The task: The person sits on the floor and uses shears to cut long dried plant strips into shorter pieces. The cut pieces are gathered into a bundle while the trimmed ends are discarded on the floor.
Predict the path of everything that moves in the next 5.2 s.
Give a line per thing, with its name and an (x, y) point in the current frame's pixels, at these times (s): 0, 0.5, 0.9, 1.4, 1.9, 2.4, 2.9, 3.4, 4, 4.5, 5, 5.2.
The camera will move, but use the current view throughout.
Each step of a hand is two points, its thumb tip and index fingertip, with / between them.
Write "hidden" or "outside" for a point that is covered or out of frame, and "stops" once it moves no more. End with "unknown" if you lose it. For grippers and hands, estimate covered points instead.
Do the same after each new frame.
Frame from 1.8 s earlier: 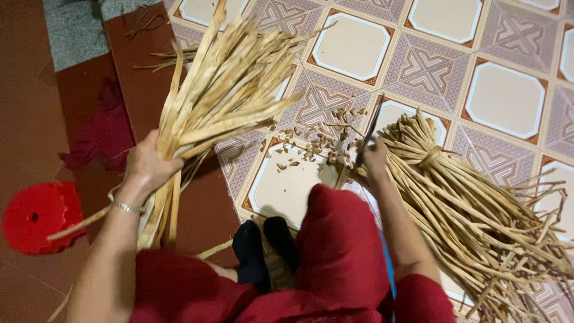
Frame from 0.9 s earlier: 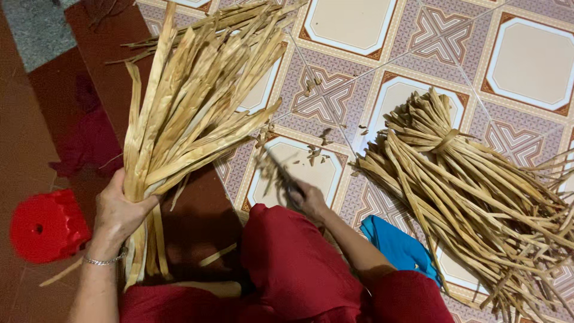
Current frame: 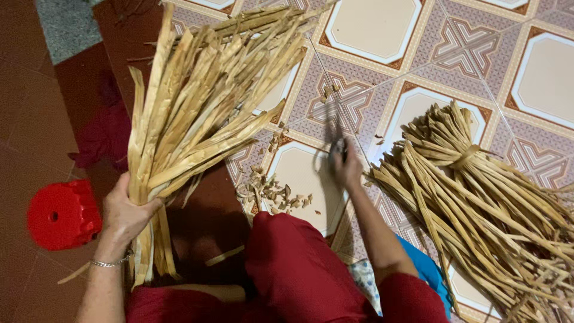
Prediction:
black-handled shears: (336, 135) (300, 155) (331, 180) (305, 179) (281, 145) (287, 158) (304, 152) stops
bundle of wide dried strips: (172, 148) (163, 147) (165, 143) (175, 141) (184, 117) (174, 114) (246, 142) (327, 124) outside (495, 208) (383, 164) (383, 164)
pile of trimmed plant ends: (276, 191) (276, 191) (276, 191) (263, 185) (264, 183) (268, 186) (268, 186) (268, 186) (268, 186) (268, 186) (271, 191) (267, 185)
left hand: (160, 199)/(144, 173) (158, 195)/(138, 176) (158, 190)/(140, 169) (166, 187)/(150, 163) (184, 151)/(164, 129) (188, 143)/(173, 121) (251, 167)/(236, 124) (303, 193)/(285, 134) (260, 173)/(236, 134) (256, 182)/(243, 161) (267, 200)/(262, 189) (267, 199)/(264, 191)
right hand: (335, 155)/(346, 140) (305, 162)/(303, 157) (330, 194)/(337, 179) (312, 197)/(316, 181) (288, 157)/(290, 142) (297, 167)/(296, 155) (290, 159)/(262, 141) (317, 118)/(311, 113) outside (431, 202)/(466, 171) (409, 192)/(438, 163) (360, 182)/(360, 176)

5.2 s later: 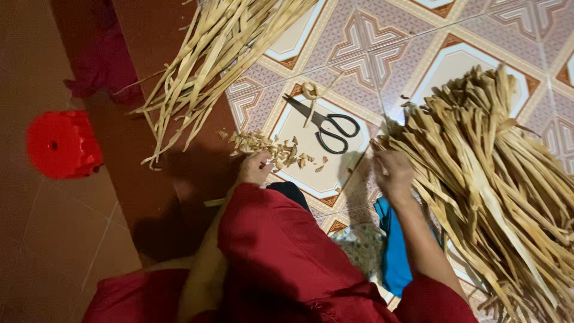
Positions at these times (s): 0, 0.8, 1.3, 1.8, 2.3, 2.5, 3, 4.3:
pile of trimmed plant ends: (274, 150) (262, 140) (262, 140) (262, 140) (268, 130) (262, 128) (216, 132) (209, 141)
curled plant tie strip: (310, 95) (295, 101) (276, 114) (296, 88) (318, 92) (319, 91) (318, 85) (329, 86)
left hand: (272, 164)/(270, 155) (281, 141)/(279, 130) (269, 121)/(269, 119) (245, 125)/(244, 123) (332, 161)/(340, 154) (325, 139)/(326, 140) (276, 170)/(273, 161) (214, 128)/(207, 119)
right hand: (375, 159)/(376, 153) (306, 108)/(306, 106) (287, 126)/(289, 106) (357, 78)/(359, 81) (353, 103)/(354, 99) (354, 104)/(353, 100) (343, 111)/(345, 101) (346, 112)/(355, 107)

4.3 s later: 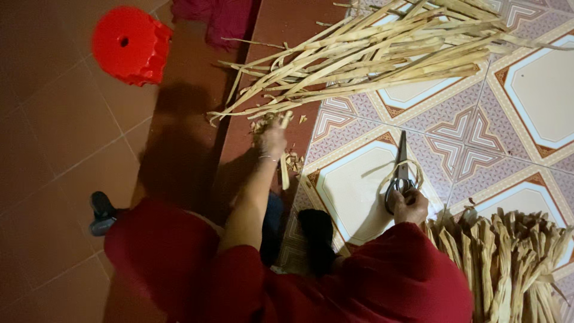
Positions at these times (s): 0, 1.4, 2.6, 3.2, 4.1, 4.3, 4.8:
loose bunch of long dried strips: (363, 58) (363, 58) (363, 74) (344, 137) (351, 155) stops
small bunch of thin dried strips: hidden (409, 4) (409, 4) (409, 4) (409, 4) outside (395, 64)
pile of trimmed plant ends: (278, 144) (257, 141) (257, 141) hidden hidden hidden hidden
curled plant tie strip: (399, 164) hidden (397, 182) (397, 182) hidden hidden hidden
short flat plant strip: (284, 170) (388, 173) (458, 155) (468, 179) (486, 107) (474, 105) (460, 122)
left hand: (280, 131)/(279, 120) (378, 162)/(374, 159) (331, 105)/(341, 71) (323, 145)/(342, 129) (415, 42)/outside (417, 23)/outside (394, 89)/(409, 43)
right hand: (397, 192)/(407, 194) (378, 184)/(380, 181) (430, 200)/(431, 199) (433, 204)/(434, 203) (439, 155)/(445, 152) (429, 154)/(436, 148) (420, 161)/(429, 156)

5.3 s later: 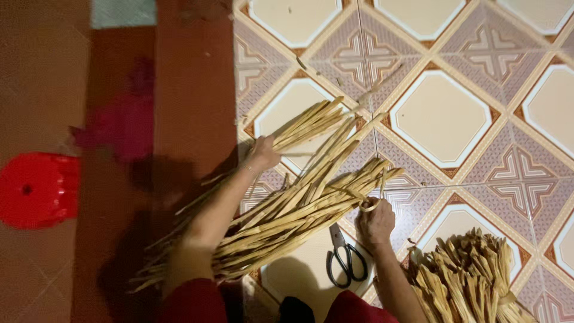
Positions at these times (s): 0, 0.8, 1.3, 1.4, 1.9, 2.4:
small bunch of thin dried strips: (274, 144) (294, 197) (287, 199) (284, 199) (278, 202) (270, 211)
short flat plant strip: (381, 190) (407, 235) (314, 256) (313, 255) (314, 255) (309, 253)
left hand: (276, 153)/(273, 144) (285, 225)/(291, 199) (283, 227)/(277, 210) (277, 222)/(275, 211) (268, 223)/(267, 214) (269, 228)/(267, 221)
right hand: (364, 203)/(369, 200) (417, 250)/(415, 234) (304, 257)/(323, 241) (308, 255)/(323, 240) (317, 252)/(324, 246) (320, 251)/(324, 248)

